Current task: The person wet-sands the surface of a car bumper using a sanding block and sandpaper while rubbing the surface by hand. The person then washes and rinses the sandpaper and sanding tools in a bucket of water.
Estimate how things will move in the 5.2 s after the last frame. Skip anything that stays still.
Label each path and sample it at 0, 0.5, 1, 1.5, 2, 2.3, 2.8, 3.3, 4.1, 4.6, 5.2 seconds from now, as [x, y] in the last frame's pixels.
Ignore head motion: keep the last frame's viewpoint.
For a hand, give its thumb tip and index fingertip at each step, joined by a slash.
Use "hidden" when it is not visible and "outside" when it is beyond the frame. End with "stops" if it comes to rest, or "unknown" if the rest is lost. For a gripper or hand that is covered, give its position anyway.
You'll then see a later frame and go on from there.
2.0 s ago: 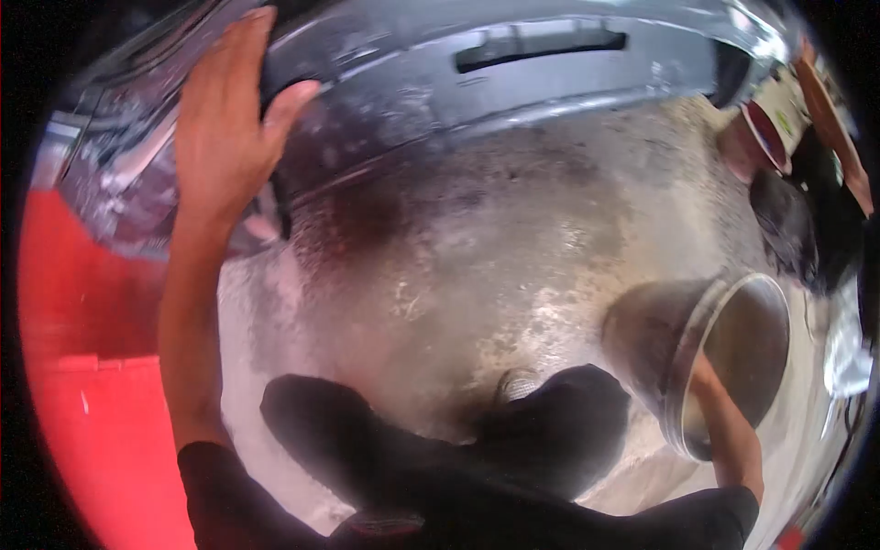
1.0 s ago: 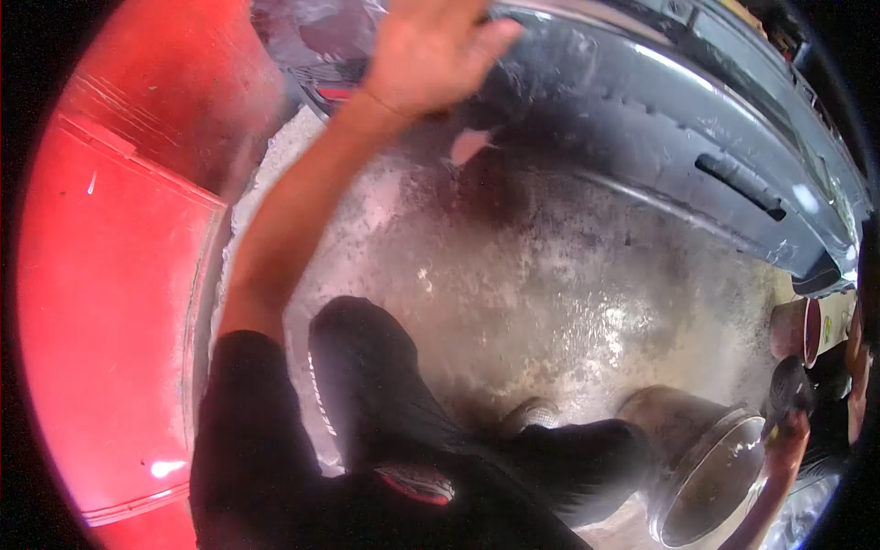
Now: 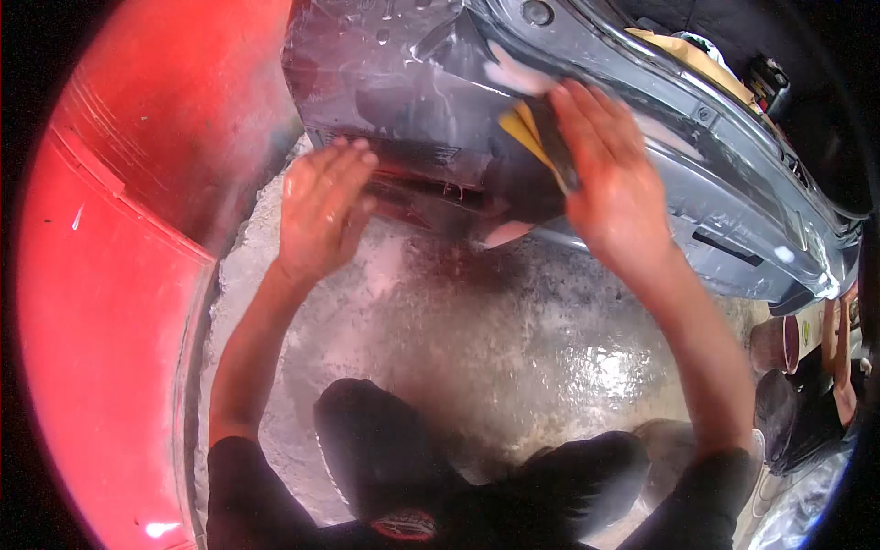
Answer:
wooden sanding block with black and yellow sandpaper: [542, 135] [489, 94] [478, 61] [581, 101] [472, 57] [467, 48] [715, 148] [501, 149] [421, 92] [430, 105] [591, 194]
left hand: [369, 194]/[372, 151] [359, 225]/[361, 187] [371, 224]/[378, 189] [358, 222]/[365, 192] [399, 218]/[409, 192] [442, 117]/[443, 83] [593, 163]/[578, 102] [468, 268]/[478, 249] [465, 271]/[471, 255] [431, 223]/[437, 213] [285, 191]/[294, 188]
right hand: [579, 167]/[562, 91] [490, 112]/[506, 56] [487, 86]/[501, 48] [570, 115]/[578, 78] [501, 88]/[511, 52] [501, 78]/[508, 52] [691, 162]/[701, 124] [520, 154]/[510, 93] [453, 106]/[437, 51] [474, 116]/[445, 62] [590, 212]/[591, 162]

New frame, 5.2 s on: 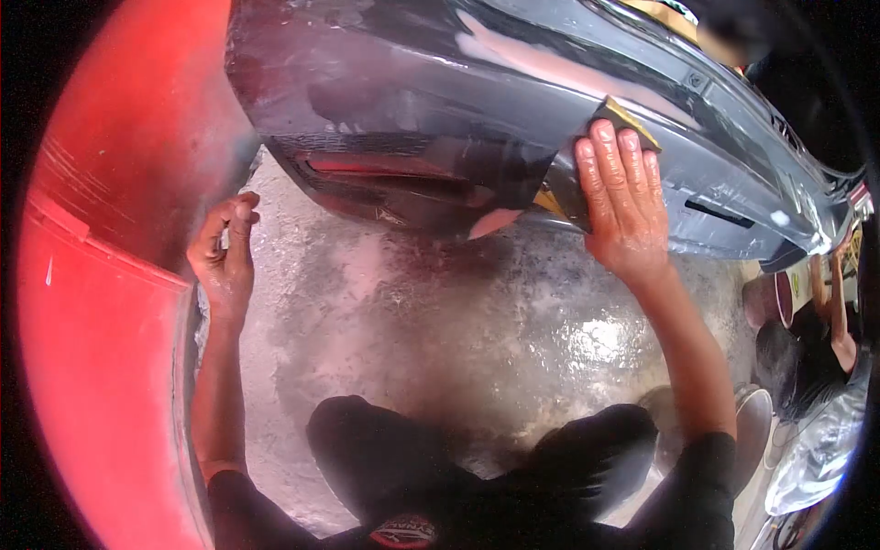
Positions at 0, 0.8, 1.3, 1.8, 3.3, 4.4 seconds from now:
wooden sanding block with black and yellow sandpaper: [583, 172] [702, 197] [727, 213] [808, 247] [804, 248] [685, 438]
left hand: [244, 209]/[253, 205] [612, 128]/[647, 90] [617, 136]/[633, 85] [621, 142]/[631, 83] [620, 143]/[620, 80] [670, 319]/[672, 308]
right hand: [582, 191]/[582, 138] [674, 218]/[732, 180] [704, 220]/[758, 202] [800, 228]/[811, 222] [808, 228]/[821, 225] [684, 451]/[685, 448]

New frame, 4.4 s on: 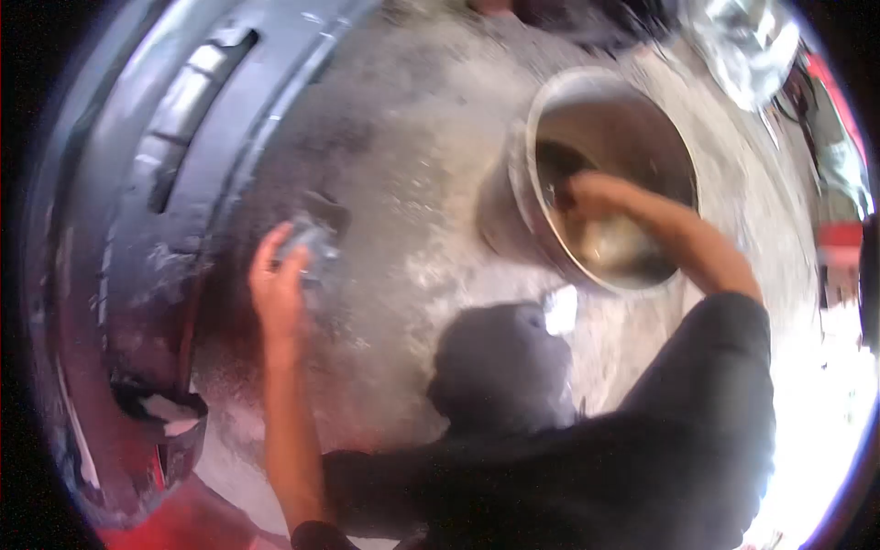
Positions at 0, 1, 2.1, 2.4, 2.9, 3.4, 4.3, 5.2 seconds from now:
small red sanding block with dark sandpaper: [305, 245] [389, 71] [389, 19] outside outside [126, 180] outside outside
left hand: [301, 248]/[299, 228] [340, 60]/[355, 44] [389, 7]/[353, 13] outside unknown
right hand: [572, 218]/[573, 210] [417, 35]/[392, 48] [382, 85]/[390, 12] [343, 21]/outside [208, 16]/outside [139, 206]/[116, 167] outside outside

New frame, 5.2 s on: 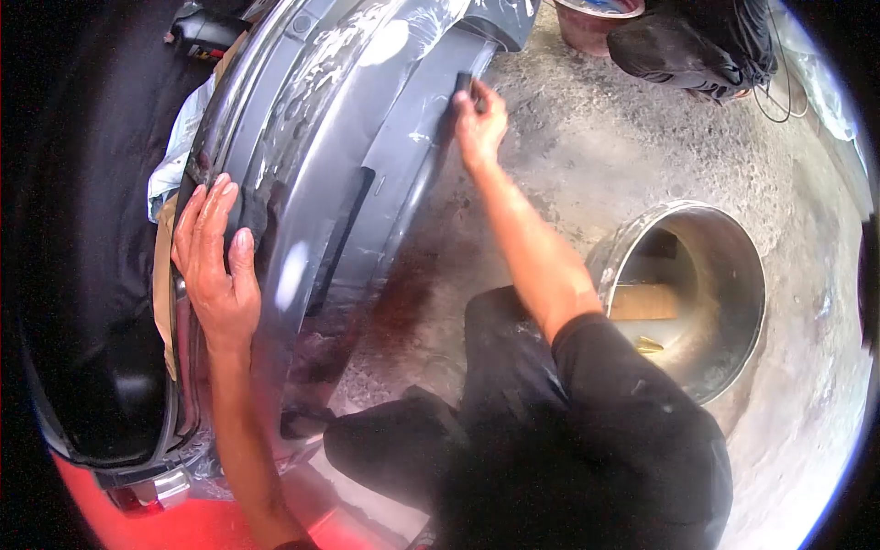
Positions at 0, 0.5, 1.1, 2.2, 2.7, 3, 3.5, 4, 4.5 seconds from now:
small red sanding block with dark sandpaper: [465, 91] [486, 73] [479, 93] [409, 24] [386, 56] [393, 37] [395, 43] [391, 49] [404, 19]
right hand: [461, 95]/[475, 84] [482, 79]/[492, 73] [473, 97]/[486, 89] [404, 48]/[414, 13] [379, 90]/[389, 51] [385, 61]/[394, 26] [388, 63]/[398, 32] [385, 72]/[396, 42] [395, 38]/[407, 9]

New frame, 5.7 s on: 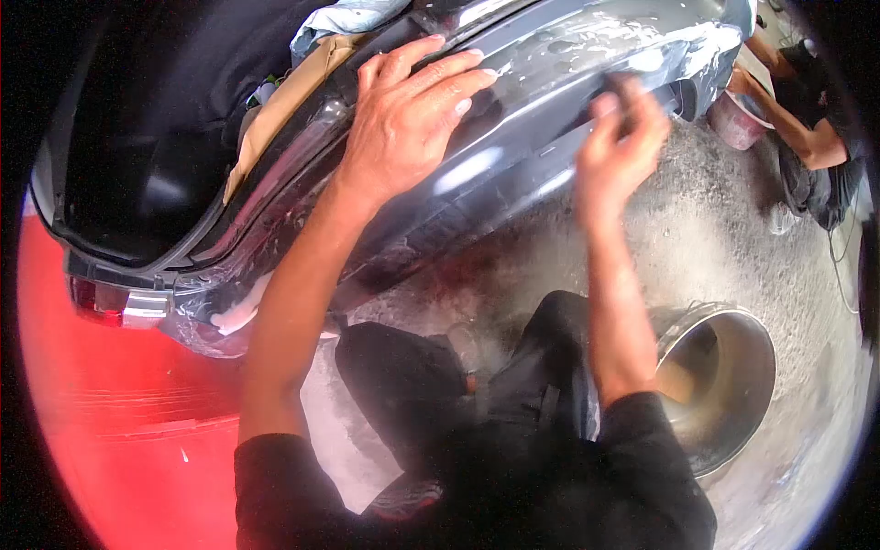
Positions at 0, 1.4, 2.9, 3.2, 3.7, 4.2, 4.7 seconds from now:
small red sanding block with dark sandpaper: [615, 91] [647, 77] [665, 59] [662, 67] [655, 80] [650, 74] [571, 45]
left hand: [462, 101]/[487, 77] [469, 101]/[491, 76] [465, 99]/[491, 77] [481, 120]/[474, 92] [304, 298]/[265, 270] [271, 320]/[227, 305] [315, 300]/[276, 272]
right hand: [594, 101]/[621, 84] [631, 87]/[656, 73] [648, 69]/[665, 55] [643, 65]/[661, 60] [641, 75]/[657, 68] [633, 72]/[656, 68] [570, 79]/[580, 45]

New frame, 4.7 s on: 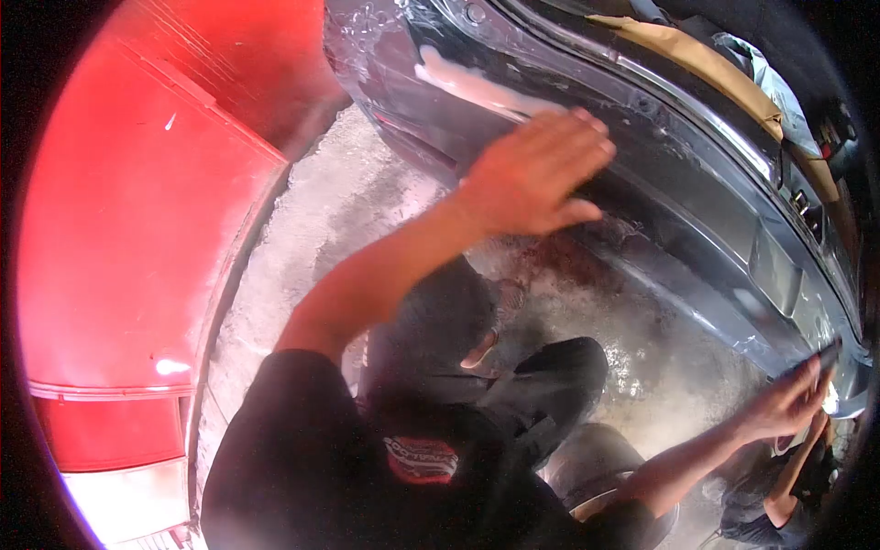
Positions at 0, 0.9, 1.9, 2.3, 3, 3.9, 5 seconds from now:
small red sanding block with dark sandpaper: [828, 357] [528, 110] [519, 104] [458, 78] [445, 63] [429, 63] [423, 53]
left hand: [599, 213]/[605, 146] [441, 139]/[457, 110] [440, 169]/[445, 142] [465, 189]/[466, 169] [476, 208]/[466, 192] [473, 215]/[461, 202] [471, 219]/[462, 205]
right hand: [813, 365]/[826, 358] [552, 128]/[531, 95] [539, 123]/[518, 91] [484, 97]/[466, 68] [462, 78]/[459, 58] [447, 75]/[440, 56] [435, 73]/[434, 54]

